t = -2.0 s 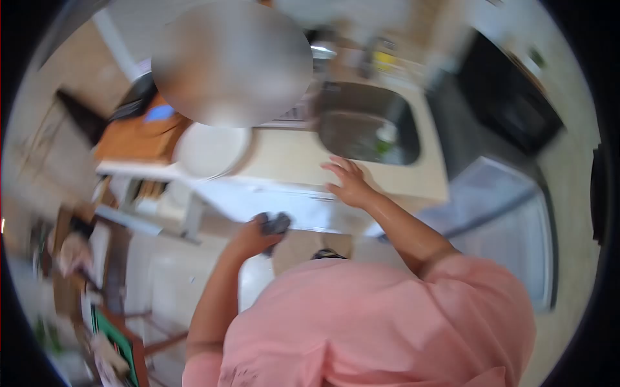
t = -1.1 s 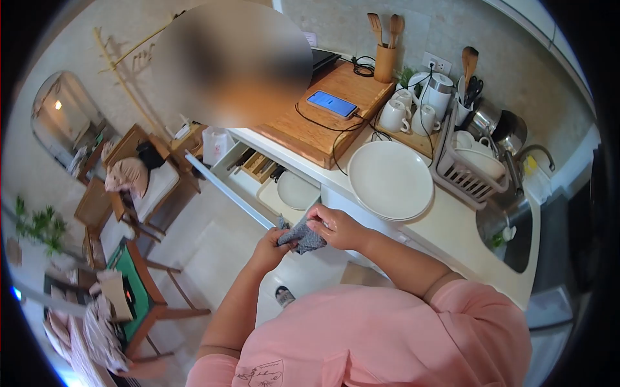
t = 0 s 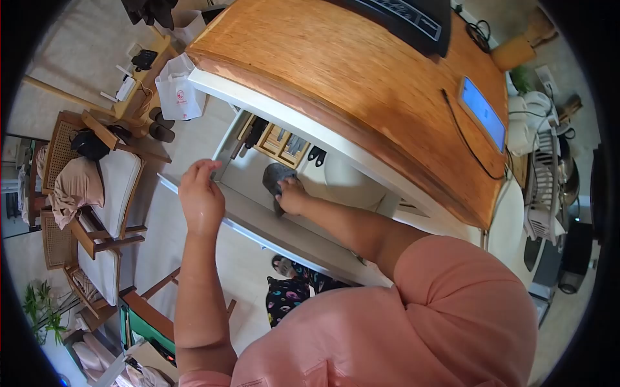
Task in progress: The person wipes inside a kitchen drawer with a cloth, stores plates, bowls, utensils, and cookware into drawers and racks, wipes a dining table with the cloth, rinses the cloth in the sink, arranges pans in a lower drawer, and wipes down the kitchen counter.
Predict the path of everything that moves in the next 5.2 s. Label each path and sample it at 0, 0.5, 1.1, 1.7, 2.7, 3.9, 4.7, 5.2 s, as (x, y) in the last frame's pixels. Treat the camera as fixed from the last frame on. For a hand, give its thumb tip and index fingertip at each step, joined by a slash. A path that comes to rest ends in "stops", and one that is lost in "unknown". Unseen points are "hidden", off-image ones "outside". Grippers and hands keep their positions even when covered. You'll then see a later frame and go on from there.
gray cloth: (277, 181) (278, 179) (244, 181) hidden (274, 177) (305, 221) (309, 226) (310, 195)
wooden cutlery tray: (284, 144) (284, 144) (284, 144) (284, 144) (284, 144) (284, 144) (284, 144) (287, 158)
left hand: (208, 182)/(217, 167) (215, 184)/(225, 178) (218, 186)/(226, 181) (216, 188)/(224, 185) (216, 187)/(222, 183) (217, 188)/(222, 183) (219, 194)/(225, 191) (272, 158)/(278, 154)
right hand: (275, 199)/(280, 180) (265, 191)/(274, 170) (239, 193)/(236, 186) (337, 245)/(339, 243) (283, 188)/(280, 179) (313, 235)/(310, 233) (322, 228)/(313, 226) (318, 195)/(317, 190)

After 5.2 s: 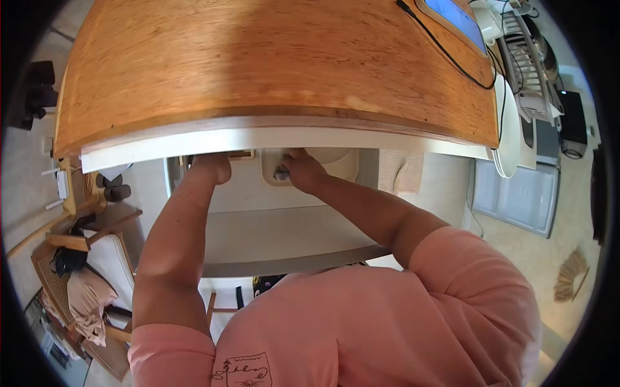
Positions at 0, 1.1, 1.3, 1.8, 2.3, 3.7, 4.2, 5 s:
gray cloth: (282, 174) (335, 185) (335, 194) (338, 205) (347, 212) (288, 31) stops
stack of large white plates: (506, 126) (506, 126) (506, 126) (506, 126) (506, 126) (508, 155) (506, 165) (498, 221)
wooden cutlery tray: (235, 154) (232, 166) (233, 179) (252, 177) stops
cream cutting board: (310, 167) (302, 178) (306, 184) (307, 191) (337, 190) stops
white plate: (327, 154) (318, 163) (318, 167) (318, 169) (332, 154) stops
left hand: (220, 165)/(225, 155) (221, 191)/(228, 163) (226, 214)/(228, 206) (234, 220)/(231, 210) (276, 239)/(276, 210) (506, 163)/(493, 166) (503, 175)/(495, 177) (495, 232)/(485, 220)
right hand: (291, 172)/(287, 165) (343, 189)/(339, 183) (345, 197)/(341, 193) (353, 206)/(351, 204) (359, 219)/(334, 205) (512, 174)/(511, 163) (514, 182)/(503, 172) (500, 241)/(497, 217)

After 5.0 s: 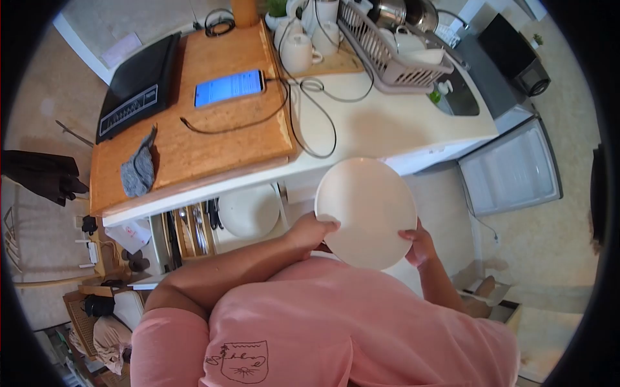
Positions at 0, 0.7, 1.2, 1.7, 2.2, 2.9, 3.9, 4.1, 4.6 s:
stack of large white plates: (365, 213) (241, 222) (247, 231) (255, 236) (252, 241) (252, 221) hidden hidden hidden
left hand: (341, 225)/(341, 218) (219, 231)/(221, 230) (232, 230)/(231, 231) (237, 232)/(236, 230) (240, 246)/(243, 251) (252, 243)/(249, 248) (442, 174)/(436, 164) (455, 128)/(453, 120) (430, 28)/(421, 30)
right hand: (402, 234)/(403, 210) (267, 216)/(267, 215) (253, 202)/(259, 197) (267, 202)/(271, 189) (269, 209)/(267, 193) (274, 241)/(271, 219) (442, 183)/(439, 153) (461, 140)/(456, 111) (488, 70)/(478, 65)

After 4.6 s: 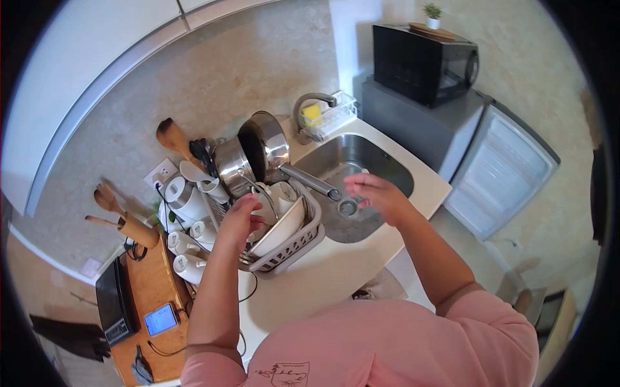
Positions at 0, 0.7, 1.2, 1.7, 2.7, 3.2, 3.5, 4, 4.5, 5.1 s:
steel saucepan: (232, 164) (226, 169) (219, 150) (140, 203) (78, 305) (107, 276) (118, 273) (129, 271) stops
steel frying pan with dark interior: (264, 145) (266, 141) (276, 121) (243, 119) (135, 281) (142, 275) stops
white mug: (283, 194) (283, 194) (283, 194) (283, 194) (283, 194) (283, 194) (283, 194) (271, 203) (256, 191) (253, 185)
left hand: (254, 197)/(255, 197) (270, 213)/(264, 212) (263, 181)/(263, 180) (193, 246)/(189, 235) (107, 343)/(102, 331) (122, 308)/(121, 299) (133, 296)/(133, 289) (141, 298)/(142, 292) (200, 256)/(181, 233) (250, 235)/(239, 207)
right hand: (355, 187)/(347, 180) (305, 183)/(304, 179) (323, 165)/(315, 159) (342, 187)/(312, 158) (168, 295)/(152, 286) (174, 302)/(161, 292) (185, 255)/(173, 246) (279, 219)/(251, 186) (274, 196)/(236, 182) (248, 179)/(240, 180)

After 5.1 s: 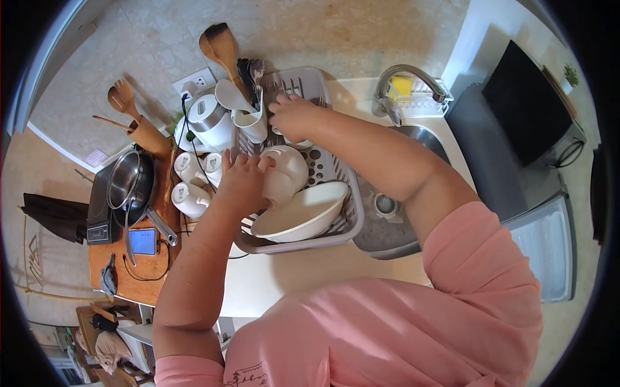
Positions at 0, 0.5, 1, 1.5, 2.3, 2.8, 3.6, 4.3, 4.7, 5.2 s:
white mug: (298, 136) (301, 118) stops
small white bowl with handle: (275, 184) (260, 187) (284, 203) (240, 182) (291, 197) (292, 200) (254, 259) (167, 342) (160, 348) (165, 351)
medium white bowl: (288, 165) (281, 155) (276, 158) (285, 189) (291, 207) (291, 207) (240, 293) (162, 351) (155, 353) (162, 354)
wide white serving bowl: (301, 213) (301, 213) (301, 213) (301, 213) (301, 213) (295, 194) (239, 309) (176, 354) (155, 348) (157, 346)
left hand: (267, 205)/(268, 166) (266, 209)/(243, 177) (291, 226)/(265, 195) (259, 205)/(223, 188) (301, 213)/(298, 198) (310, 234)/(311, 205) (257, 336)/(241, 319) (185, 378)/(167, 363) (170, 372)/(161, 365) (147, 352)/(145, 345)
right hand: (294, 132)/(285, 128) (269, 144)/(293, 146) (267, 153)/(279, 148) (298, 205)/(283, 166) (298, 159)/(297, 146) (296, 166)/(291, 156) (297, 196)/(286, 179) (194, 341)/(186, 319) (175, 345)/(165, 323) (171, 343)/(162, 324)

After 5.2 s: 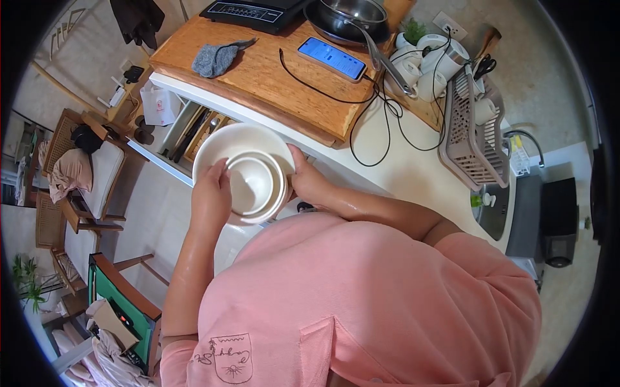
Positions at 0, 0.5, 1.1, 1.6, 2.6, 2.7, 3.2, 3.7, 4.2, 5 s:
small white bowl with handle: (248, 186) (254, 196) (249, 169) (254, 163) (256, 170) (255, 172) (258, 169) (258, 169) (258, 169) hidden
medium white bowl: (254, 187) (260, 196) (253, 170) (258, 164) (257, 171) (256, 173) (259, 170) (259, 170) (259, 170) hidden
wide white serving bowl: (244, 173) (245, 175) (259, 172) (256, 172) (257, 176) (257, 177) (260, 173) (260, 173) (260, 173) hidden
white rice paddle: (477, 66) (477, 66) (477, 66) (477, 66) (477, 66) (477, 66) (477, 66) (477, 66) (477, 66) (457, 85)
left hand: (225, 172)/(224, 161) (239, 180)/(236, 166) (227, 161)/(230, 141) (236, 158)/(242, 141) (232, 179)/(236, 172) (232, 179)/(236, 172) (235, 183)/(238, 182) (289, 187)/(285, 188) (458, 187)/(456, 179) (508, 120)/(498, 106)
right hand: (283, 178)/(281, 148) (281, 173)/(276, 142) (292, 176)/(288, 149) (283, 177)/(280, 158) (273, 166)/(272, 153) (269, 168)/(270, 157) (273, 185)/(272, 173) (492, 158)/(481, 141) (493, 73)/(488, 61) (527, 84)/(522, 78)

